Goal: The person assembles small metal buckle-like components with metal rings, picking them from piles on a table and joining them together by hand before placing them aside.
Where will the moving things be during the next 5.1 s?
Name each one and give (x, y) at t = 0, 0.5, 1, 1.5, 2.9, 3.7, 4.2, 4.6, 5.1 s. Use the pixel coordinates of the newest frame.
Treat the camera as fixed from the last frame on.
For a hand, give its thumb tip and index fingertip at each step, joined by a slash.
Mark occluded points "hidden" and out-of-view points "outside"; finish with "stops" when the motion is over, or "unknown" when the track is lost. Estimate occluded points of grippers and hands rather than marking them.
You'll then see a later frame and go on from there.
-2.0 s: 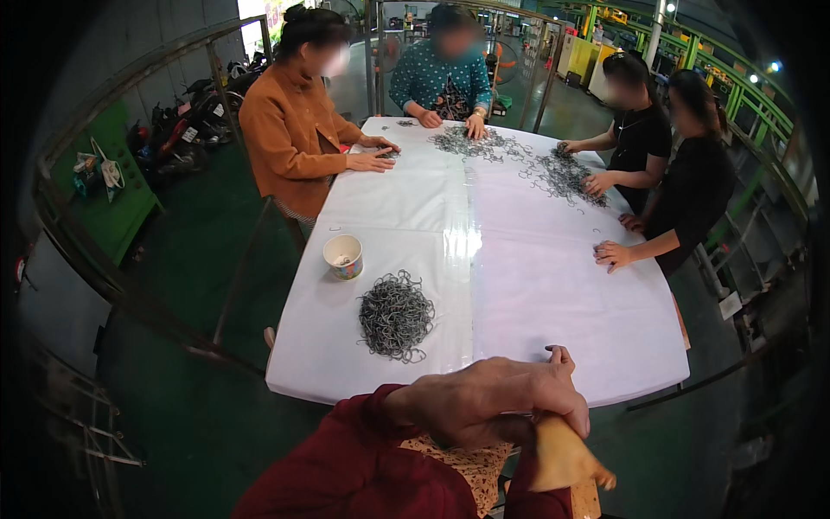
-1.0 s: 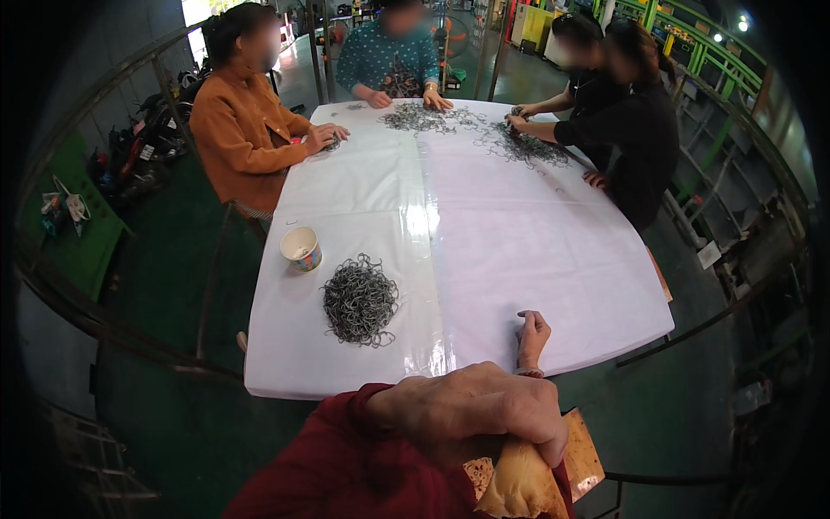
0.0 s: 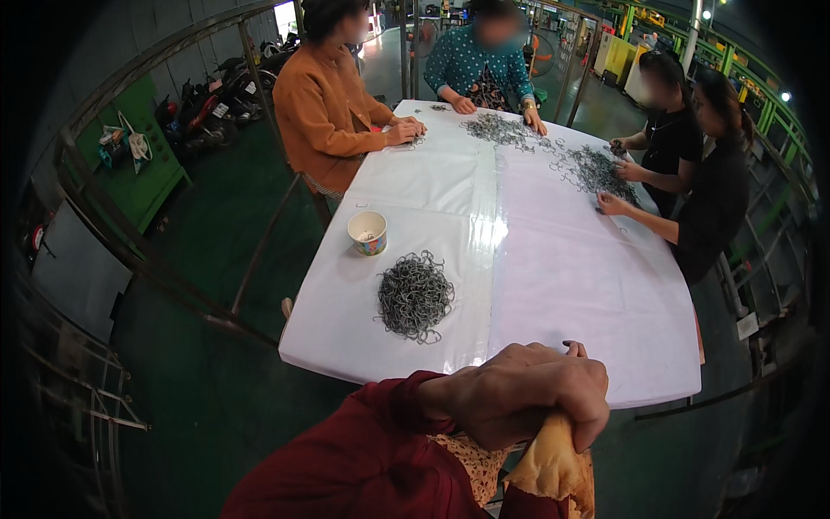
piece of yellow bread: (551, 461) (530, 470) (526, 509) (495, 518) hidden hidden hidden hidden hidden
left hand: (577, 463)/(573, 437) (564, 473)/(572, 453) (547, 503)/(551, 498) outside/(531, 517) outside (415, 474)/outside (412, 231)/(464, 314) (294, 223)/(304, 216) (315, 247)/(307, 242)

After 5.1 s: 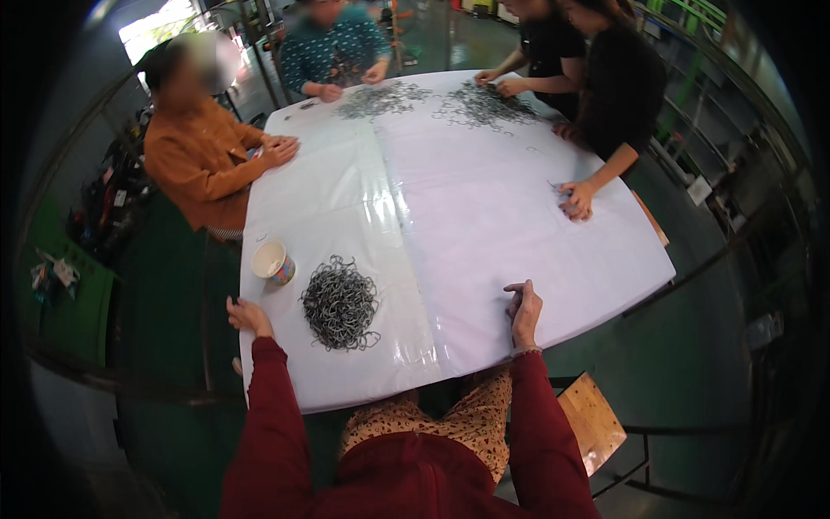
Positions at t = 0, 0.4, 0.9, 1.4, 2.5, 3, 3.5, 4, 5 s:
left hand: (236, 299)/(228, 298) (239, 300)/(236, 293) (240, 299)/(238, 293) (241, 299)/(238, 294) (241, 302)/(237, 295) (247, 297)/(244, 291) (246, 298)/(243, 293) (247, 297)/(244, 291) (235, 304)/(232, 297)

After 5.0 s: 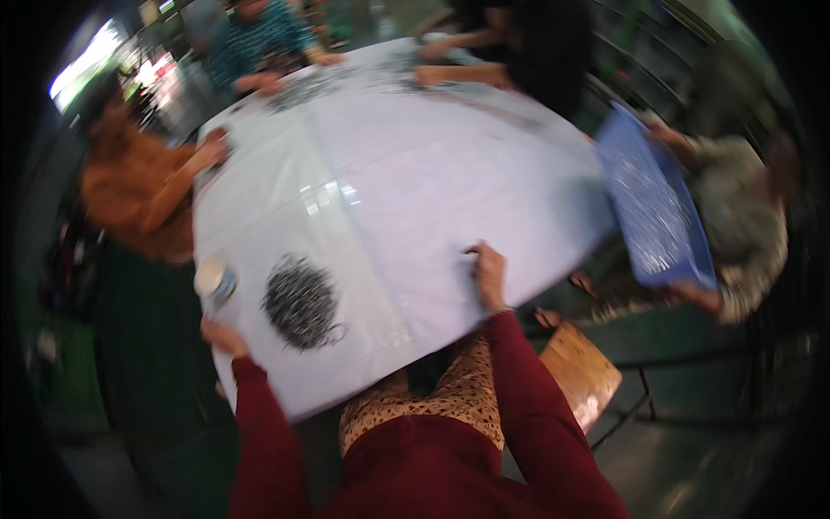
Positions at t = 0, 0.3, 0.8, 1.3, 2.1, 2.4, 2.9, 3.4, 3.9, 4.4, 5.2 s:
pile of silver metal buckles: (648, 208) (648, 208) (648, 208) (648, 208) (648, 208) (648, 208) (648, 208) (648, 208) (648, 208) (648, 208) (399, 168)
left hand: (209, 320)/(205, 314) (208, 312)/(205, 305) (198, 321)/(194, 311) (319, 221)/(326, 202) (435, 270)/(434, 245) (439, 268)/(438, 243) (437, 263)/(419, 236) (436, 263)/(418, 238) (445, 288)/(432, 255) (267, 309)/(255, 296) (279, 315)/(269, 298)
right hand: (483, 243)/(467, 253) (489, 244)/(471, 257) (481, 242)/(467, 254) (482, 242)/(471, 256) (466, 276)/(459, 285) (472, 274)/(464, 282) (473, 271)/(466, 280) (476, 269)/(469, 283) (488, 262)/(480, 268) (518, 216)/(542, 203) (466, 209)/(468, 197)

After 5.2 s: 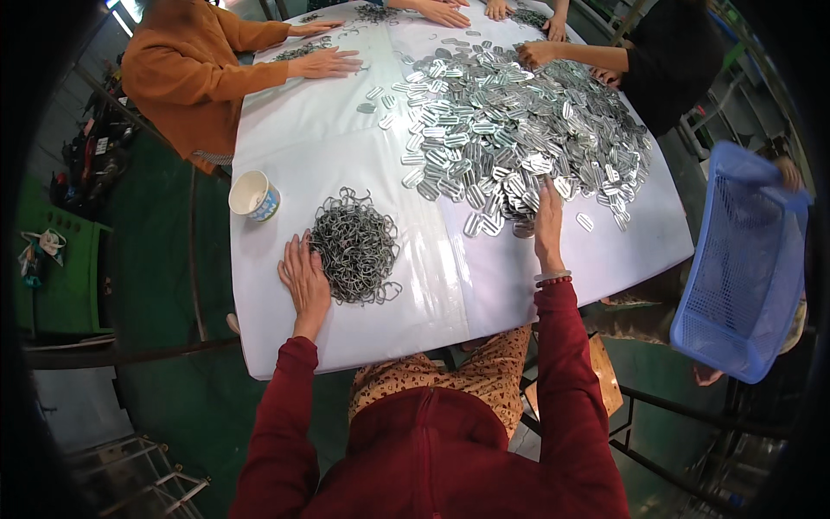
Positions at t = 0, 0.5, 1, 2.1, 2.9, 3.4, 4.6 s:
pile of silver metal buckles: (519, 132) (537, 138) (551, 145) (543, 116) (543, 118) (538, 124) (523, 124)
left hand: (314, 255)/(305, 234) (317, 248)/(308, 228) (303, 249)/(295, 230) (294, 262)/(295, 248) (290, 259)/(296, 245) (290, 262)/(295, 249) (297, 263)/(298, 252)
right hand: (545, 190)/(546, 177) (539, 209)/(552, 190) (521, 204)/(535, 183) (517, 118)/(536, 106) (526, 154)/(543, 137) (469, 128)/(489, 110) (457, 92)/(472, 89)

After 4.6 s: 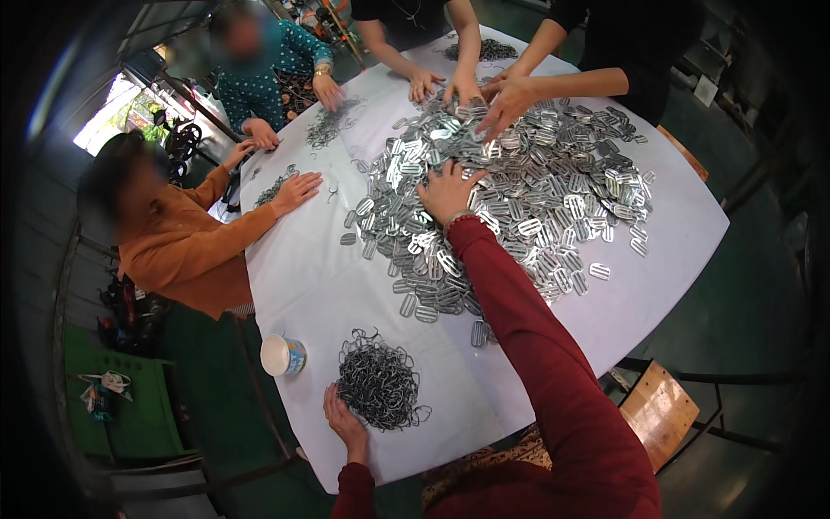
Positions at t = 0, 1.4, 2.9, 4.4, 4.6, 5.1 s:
pile of silver metal buckles: (495, 195) (477, 217) stops
slotted metal buckle: hidden (534, 283) (561, 385) (521, 396) (520, 414) (496, 433)
metal wire ring: hidden hidden hidden (511, 402) (516, 399) (493, 424)
left hand: (337, 401)/(337, 387) (322, 397)/(324, 379) (412, 393)/(412, 389) (513, 411)/(514, 403) (516, 409)/(515, 402) (491, 427)/(490, 422)
right hand: (422, 185)/(436, 172) (531, 288)/(523, 275) (567, 391)/(566, 373) (527, 405)/(528, 384) (526, 415)/(524, 396) (501, 322)/(501, 308)

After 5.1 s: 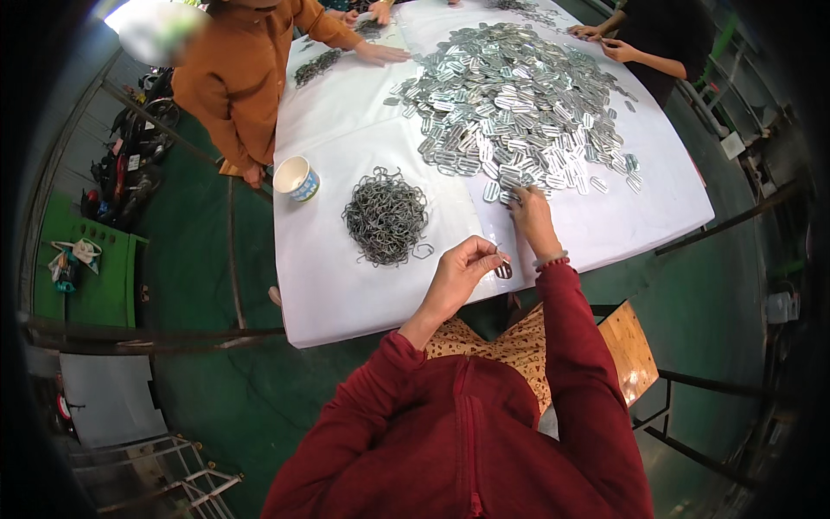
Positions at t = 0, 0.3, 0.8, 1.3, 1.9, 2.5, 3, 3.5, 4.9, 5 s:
slotted metal buckle: (503, 269) (504, 263) (506, 253) (507, 244) (515, 259) (488, 263) (490, 269) (501, 272) (505, 256) (509, 258)
metal wire ring: (502, 257) (505, 254) (510, 249) (507, 241) (518, 247) hidden hidden hidden (512, 249) (519, 253)
slotted metal buckle: hidden (523, 205) (522, 235) (515, 228) (527, 232) (495, 251) (494, 257) (502, 256) (519, 242) (524, 244)
metal wire ring: hidden hidden hidden hidden (467, 217) (495, 240) (496, 248) (505, 247) (531, 233) (533, 233)
slotted metal buckle: hidden hidden hidden hidden hidden hidden hidden (508, 175) (541, 212) (541, 211)
left hand: (501, 258)/(499, 257) (505, 260)/(501, 256) (515, 256)/(510, 252) (427, 261)/(427, 254) (459, 222)/(462, 216) (493, 242)/(493, 233) (486, 251)/(489, 249) (494, 247)/(500, 244) (427, 249)/(426, 248) (431, 247)/(430, 245)
right hand: (513, 197)/(516, 185) (521, 203)/(522, 200) (527, 244)/(528, 228) (521, 236)/(526, 220) (532, 239)/(536, 229) (502, 256)/(503, 234) (513, 188)/(512, 183) (513, 190)/(509, 187) (549, 220)/(552, 198) (552, 217)/(554, 196)

